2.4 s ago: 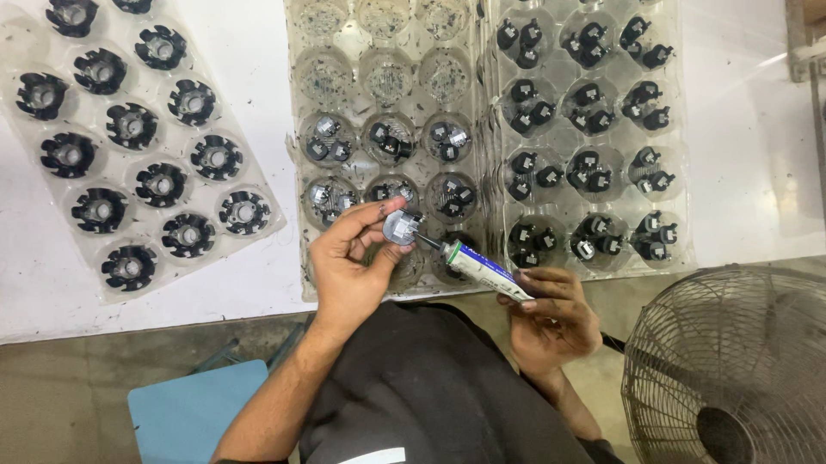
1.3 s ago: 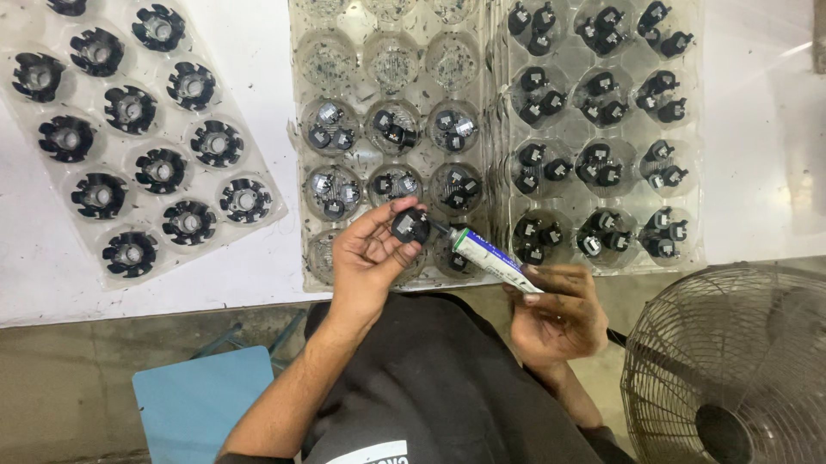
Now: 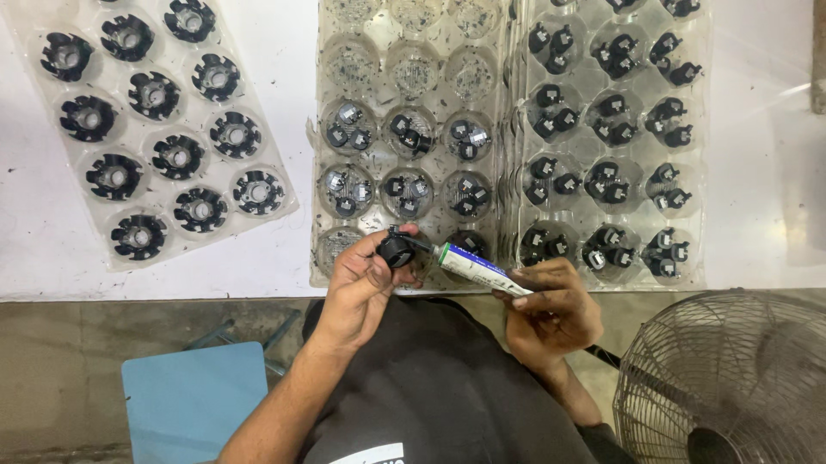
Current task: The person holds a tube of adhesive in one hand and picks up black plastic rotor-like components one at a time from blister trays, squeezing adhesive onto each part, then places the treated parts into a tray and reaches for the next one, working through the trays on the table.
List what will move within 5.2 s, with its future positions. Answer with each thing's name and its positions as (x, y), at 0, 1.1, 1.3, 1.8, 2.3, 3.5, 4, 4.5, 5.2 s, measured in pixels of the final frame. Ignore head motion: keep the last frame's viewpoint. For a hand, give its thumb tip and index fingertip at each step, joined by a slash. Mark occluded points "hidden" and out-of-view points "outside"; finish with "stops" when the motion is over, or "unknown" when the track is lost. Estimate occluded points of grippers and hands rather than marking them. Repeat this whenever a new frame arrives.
adhesive tube: (480, 271) (456, 270) (371, 267) (189, 251) (236, 233) (151, 332) (153, 365) (153, 350) (173, 322)
clear blister tray of rotors: (152, 97) (152, 97) (142, 97) (149, 96) (132, 106) (115, 150) (115, 152) (124, 148) (104, 151)
black rotor with metal hub: (138, 237) (138, 237) (125, 239) (135, 235) (96, 245) (49, 267) (48, 270) (57, 265) (74, 260)
black rotor with metal hub: (114, 177) (114, 177) (100, 178) (107, 174) (77, 181) (42, 206) (43, 210) (51, 203) (46, 204)
black rotor with metal hub: (177, 156) (177, 156) (167, 156) (176, 156) (152, 170) (126, 199) (128, 202) (136, 196) (116, 204)
black rotor with metal hub: (200, 209) (200, 209) (193, 209) (202, 209) (169, 228) (126, 256) (125, 258) (133, 255) (108, 262)
black rotor with metal hub: (258, 192) (258, 192) (254, 193) (261, 192) (227, 218) (182, 262) stops
left hand: (377, 264)/(406, 233) (290, 234)/(283, 219) (234, 249)/(228, 230) (206, 244)/(214, 236) (168, 262)/(168, 254) (114, 296)/(119, 295) (119, 298)/(119, 300) (125, 293)/(130, 294) (68, 289)/(50, 272)
right hand: (499, 281)/(525, 299) (471, 286)/(496, 302) (385, 284)/(408, 296) (201, 267)/(216, 270) (246, 247)/(257, 250) (159, 345)/(164, 357) (161, 380)/(167, 391) (162, 364)/(169, 375) (179, 336)/(193, 336)

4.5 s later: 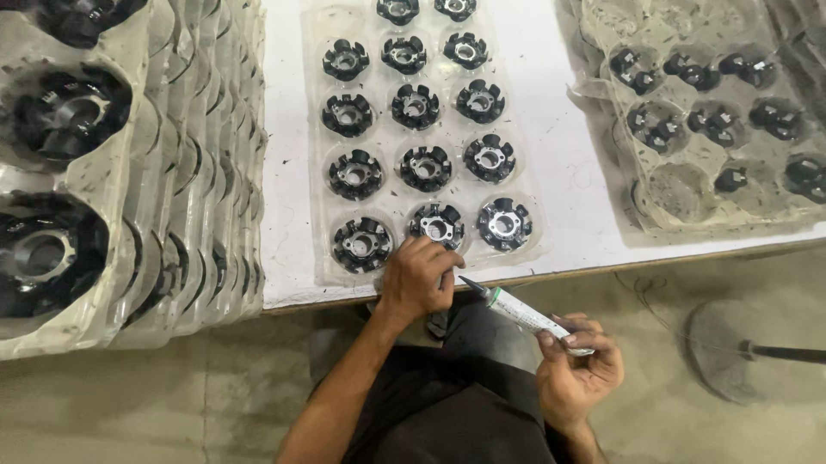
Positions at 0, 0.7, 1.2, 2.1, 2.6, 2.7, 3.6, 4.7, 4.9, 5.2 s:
adhesive tube: (527, 317) (522, 288) (523, 284) (505, 305) (523, 330) (514, 327) (504, 319) (498, 304) stops
black rotor with metal hub: (361, 245) (365, 241) (383, 245) (386, 248) (419, 252) (424, 254) (424, 249) (406, 256) stops
left hand: (446, 266)/(458, 263) (393, 262)/(362, 250) (387, 276)/(365, 228) (350, 240)/(382, 208) (406, 263)/(428, 225) (415, 267)/(435, 228) (410, 253)/(432, 221) (361, 237)/(401, 215) (365, 237)/(402, 218) (367, 233)/(404, 217)
right hand: (544, 334)/(570, 343) (540, 302)/(561, 298) (539, 301)/(560, 296) (522, 322)/(549, 320) (541, 345)/(577, 364) (537, 344)/(568, 364) (533, 341)/(547, 350) (535, 326)/(540, 336) (531, 329)/(538, 338) (522, 322)/(534, 335)

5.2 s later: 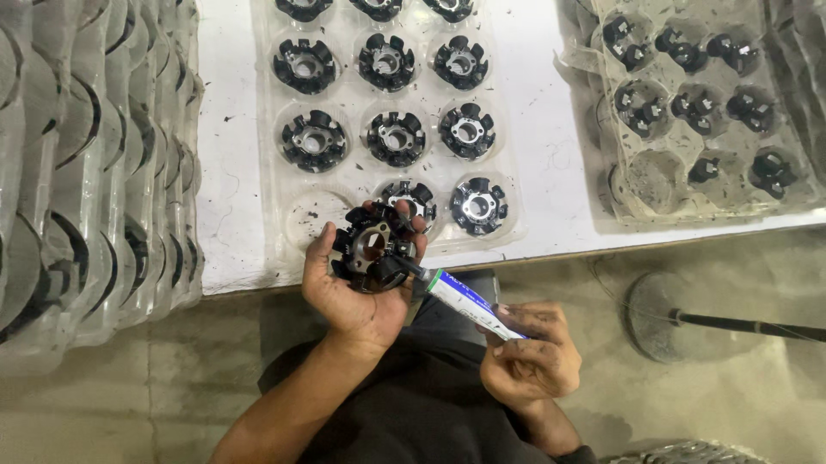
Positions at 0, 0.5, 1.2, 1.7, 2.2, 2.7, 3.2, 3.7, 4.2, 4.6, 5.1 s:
adhesive tube: (469, 303) (497, 299) (506, 294) (490, 288) (492, 324) (487, 317) (486, 315) (492, 315) (489, 313) (490, 311) (511, 297)
black rotor with metal hub: (374, 246) (317, 216) stops
black rotor with metal hub: (314, 140) (314, 140) (322, 135) (361, 203) (408, 236) (417, 253) (409, 244) (391, 244) (392, 245) (393, 245) (273, 102)
left hand: (326, 223)/(371, 204) (312, 183)/(320, 180) (357, 161)/(311, 149) (366, 215)/(352, 167) (365, 229)/(406, 206) (400, 247)/(429, 225) (391, 233)/(421, 213) (349, 227)/(389, 197) (343, 226)/(386, 205) (343, 219)/(391, 203) (213, 59)/(250, 57)
right hand: (496, 324)/(509, 342) (510, 312)/(544, 339) (536, 316)/(551, 322) (505, 315)/(531, 318) (502, 337)/(533, 365) (511, 329)/(525, 356) (510, 330)/(526, 363) (516, 332)/(533, 369) (516, 323)/(528, 364) (519, 323)/(539, 356) (520, 310)/(555, 344)

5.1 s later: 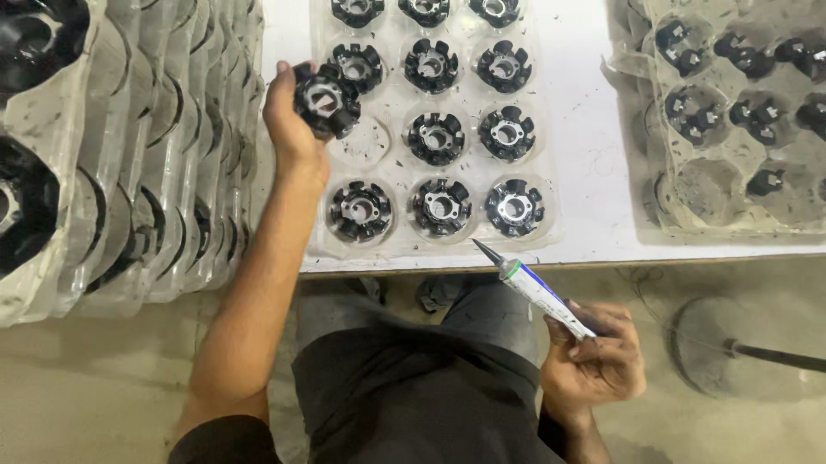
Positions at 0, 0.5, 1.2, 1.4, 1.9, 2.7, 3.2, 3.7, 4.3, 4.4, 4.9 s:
adhesive tube: (541, 295) (544, 301) (558, 269) (549, 272) (508, 301) (512, 304) (512, 306) (514, 304) (518, 300) (519, 300) (524, 293)
black rotor with metal hub: (325, 101) (339, 118) (355, 138) stops
black rotor with metal hub: (435, 138) (435, 138) (437, 180) (404, 168) (425, 222) (439, 230) (437, 228) (422, 224) (431, 235) stops
left hand: (277, 60)/(308, 59) (386, 118)/(390, 109) (442, 194)/(431, 181) (388, 196)/(370, 124) (390, 216)/(428, 188) (414, 219)/(445, 197) (414, 216)/(444, 195) (375, 209)/(408, 177) (384, 213)/(427, 195) (385, 211)/(427, 195) (387, 201)/(431, 190)
right hand: (549, 309)/(583, 345) (546, 317)/(582, 347) (574, 290)/(598, 300) (557, 295)/(588, 304) (520, 308)/(560, 337) (540, 313)/(554, 356) (537, 315)/(554, 362) (542, 317)/(559, 357) (543, 317)/(561, 356) (546, 319)/(567, 357) (541, 304)/(573, 347)

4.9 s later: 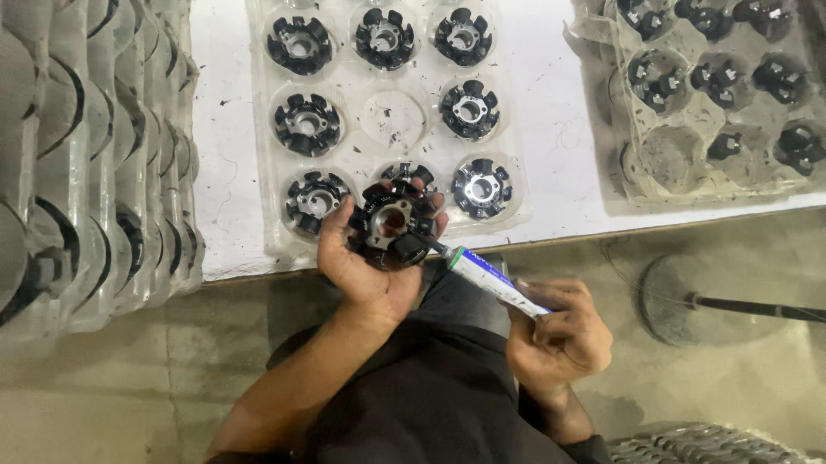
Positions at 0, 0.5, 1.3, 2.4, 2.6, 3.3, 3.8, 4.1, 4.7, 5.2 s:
adhesive tube: (494, 281) (525, 295) (517, 288) (471, 291) (475, 315) (472, 304) stops
black rotor with metal hub: (392, 224) (401, 105) (391, 114) stops
black rotor with metal hub: (405, 179) (405, 179) (427, 186) (416, 206) (478, 201) (408, 201) (387, 205) (384, 208) (369, 222) (378, 229)
left hand: (341, 196)/(389, 180) (392, 61)/(400, 62) (438, 232)/(399, 208) (363, 227)/(365, 188) (395, 223)/(407, 199) (378, 243)/(404, 221) (375, 233)/(399, 211) (373, 231)/(395, 210) (316, 222)/(357, 185) (328, 218)/(369, 195)
right hand: (512, 291)/(546, 333) (535, 307)/(575, 336) (526, 303)/(565, 326) (490, 310)/(533, 329) (511, 326)/(539, 354) (497, 314)/(520, 347) (497, 312)/(521, 351) (494, 316)/(520, 351) (499, 311)/(524, 342) (489, 314)/(523, 343)

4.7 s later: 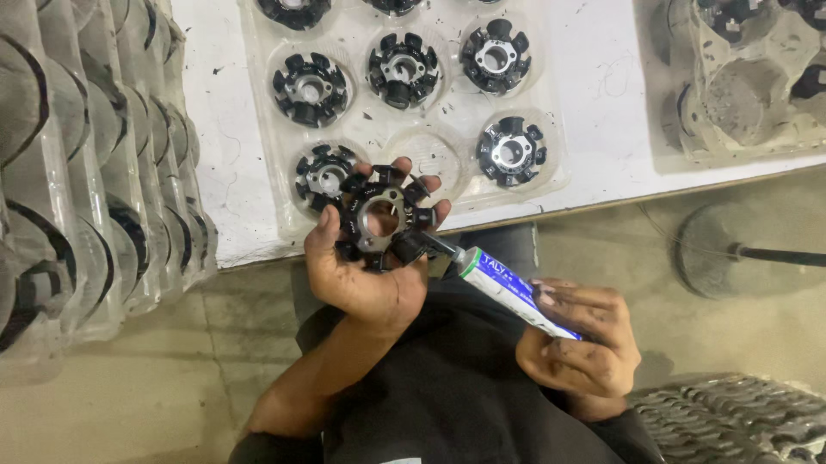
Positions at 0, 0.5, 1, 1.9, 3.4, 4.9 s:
adhesive tube: (510, 291) (505, 285) (514, 268) (655, 258) (541, 299) (543, 286)
black rotor with metal hub: (382, 218) (391, 220) (389, 193) (427, 158) stops
black rotor with metal hub: (511, 151) (511, 151) (511, 151) (519, 158) (466, 230) (439, 212)
left hand: (323, 213)/(367, 165) (337, 206)/(382, 175) (329, 180)/(380, 152) (562, 196)/(514, 163) (458, 249)/(482, 201) (381, 192)/(430, 161)
right hand: (534, 301)/(564, 337) (523, 303)/(562, 337) (540, 289)/(571, 324) (668, 285)/(693, 306) (566, 311)/(597, 355) (568, 306)/(596, 343)

